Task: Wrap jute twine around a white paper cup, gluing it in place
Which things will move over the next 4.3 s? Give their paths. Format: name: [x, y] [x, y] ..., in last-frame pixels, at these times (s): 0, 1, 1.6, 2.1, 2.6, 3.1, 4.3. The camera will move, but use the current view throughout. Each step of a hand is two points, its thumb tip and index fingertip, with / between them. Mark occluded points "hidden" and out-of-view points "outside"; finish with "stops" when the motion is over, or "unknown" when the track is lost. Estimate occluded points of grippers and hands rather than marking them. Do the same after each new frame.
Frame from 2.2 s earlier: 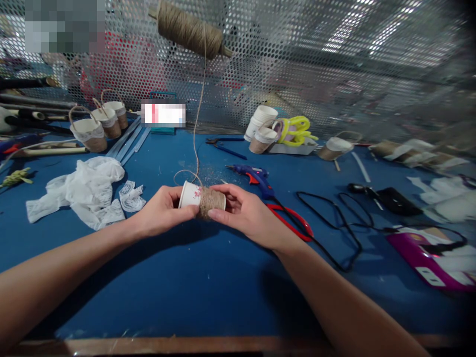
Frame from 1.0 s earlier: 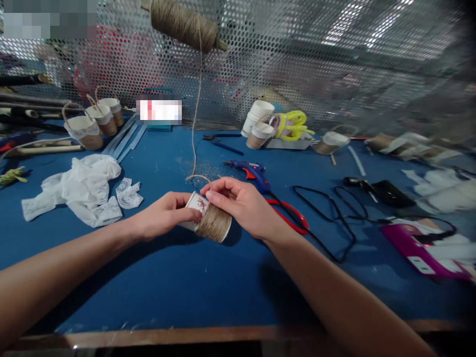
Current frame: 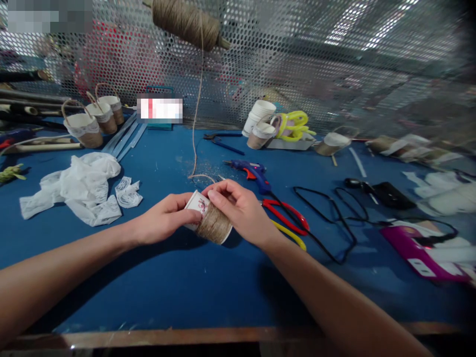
white paper cup wrapped in twine: [209, 219] [199, 196] [200, 193] [208, 217] [208, 232] [209, 243] [200, 223]
right hand: [209, 193]/[209, 197] [204, 208]/[201, 180] [205, 203]/[202, 179] [220, 186]/[201, 189] [211, 188]/[204, 196] [194, 205]/[198, 208] [207, 173]/[208, 176]

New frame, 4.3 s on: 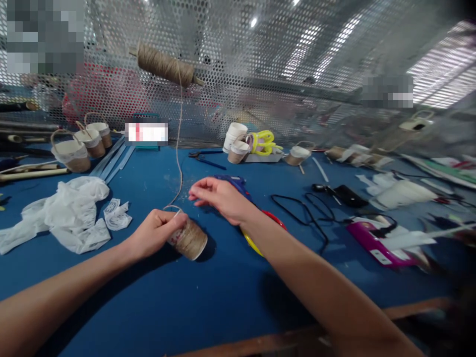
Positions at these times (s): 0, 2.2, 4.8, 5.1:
white paper cup wrapped in twine: [188, 237] [191, 216] stops
blue hot glue gun: [235, 184] [240, 217] stops
left hand: [189, 215]/[179, 236] [187, 221]/[195, 222] [188, 223]/[185, 231] unknown
right hand: [192, 189]/[194, 192] [231, 224]/[234, 235] [232, 222]/[234, 239] [231, 224]/[239, 239]

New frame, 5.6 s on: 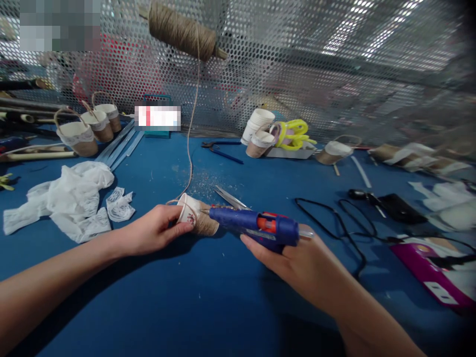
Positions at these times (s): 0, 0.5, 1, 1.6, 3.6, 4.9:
right hand: [247, 235]/[248, 247] [248, 234]/[245, 244] [246, 238]/[243, 242] [247, 239]/[245, 252] [258, 230]/[239, 237] [258, 239]/[241, 242]

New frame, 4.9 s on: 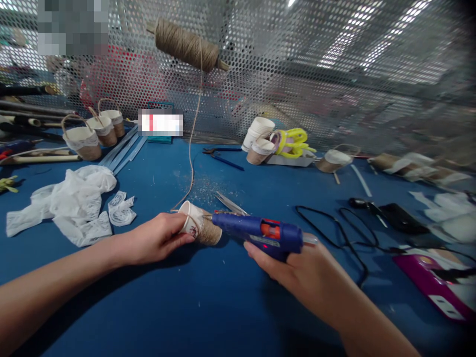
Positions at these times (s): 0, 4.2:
blue hot glue gun: [264, 234] [266, 204]
left hand: [192, 235]/[183, 244] [192, 232]/[191, 238]
right hand: [258, 248]/[242, 251] [248, 212]/[256, 218]

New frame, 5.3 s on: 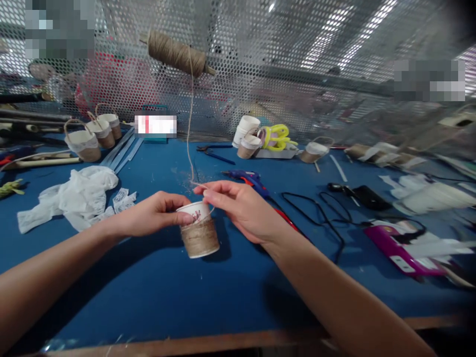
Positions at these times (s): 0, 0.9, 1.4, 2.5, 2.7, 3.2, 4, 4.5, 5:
white paper cup wrapped in twine: [198, 230] [200, 223] [203, 226] [204, 226] [207, 223] [202, 207] [194, 202] [193, 198] [194, 193]
scissors with red and yellow handles: [278, 213] [278, 213] [278, 213] [278, 213] [278, 213] [278, 213] [278, 213] [250, 211] [254, 199]
strand of jute twine: [193, 176] [201, 181] [201, 182] [199, 181] [198, 181] [201, 174] [188, 171] [189, 165] [187, 161]
left hand: [193, 219]/[195, 224] [195, 214]/[192, 219] [195, 217]/[189, 222] [195, 218]/[192, 222] [199, 212]/[200, 217] [219, 219]/[210, 199] [200, 220]/[192, 195] [199, 216]/[188, 182] [195, 211]/[189, 182]
right hand: [202, 196]/[204, 202] [218, 199]/[227, 210] [215, 201]/[220, 214] [216, 200]/[216, 215] [217, 198]/[218, 214] [222, 191]/[219, 205] [225, 189]/[221, 196] [264, 231]/[253, 207] [252, 208]/[245, 200]

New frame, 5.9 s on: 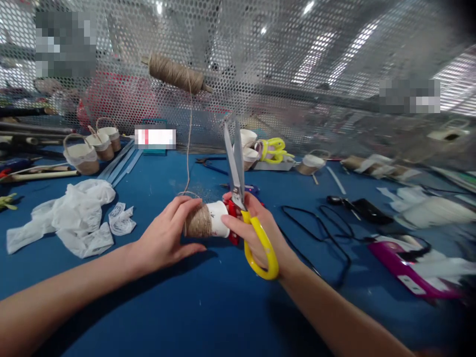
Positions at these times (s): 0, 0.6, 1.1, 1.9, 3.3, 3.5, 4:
white paper cup wrapped in twine: [207, 220] [201, 223] [186, 207] [180, 199] [178, 196] [181, 200] [181, 200]
scissors with red and yellow handles: [240, 201] [230, 220] [242, 213] [230, 220] [231, 220] [230, 221] [231, 224]
strand of jute twine: [188, 179] [186, 184] [188, 175] [185, 164] stops
left hand: [204, 244]/[204, 204] [200, 227]/[201, 212] [194, 212]/[189, 198] [190, 202]/[180, 192] [186, 203]/[176, 186] [190, 210]/[179, 189] [189, 211]/[178, 188]
right hand: [220, 216]/[226, 200] [213, 229]/[218, 208] [219, 226]/[229, 202] [214, 231]/[223, 216] [214, 236]/[224, 218] [212, 239]/[223, 214] [214, 230]/[223, 220]

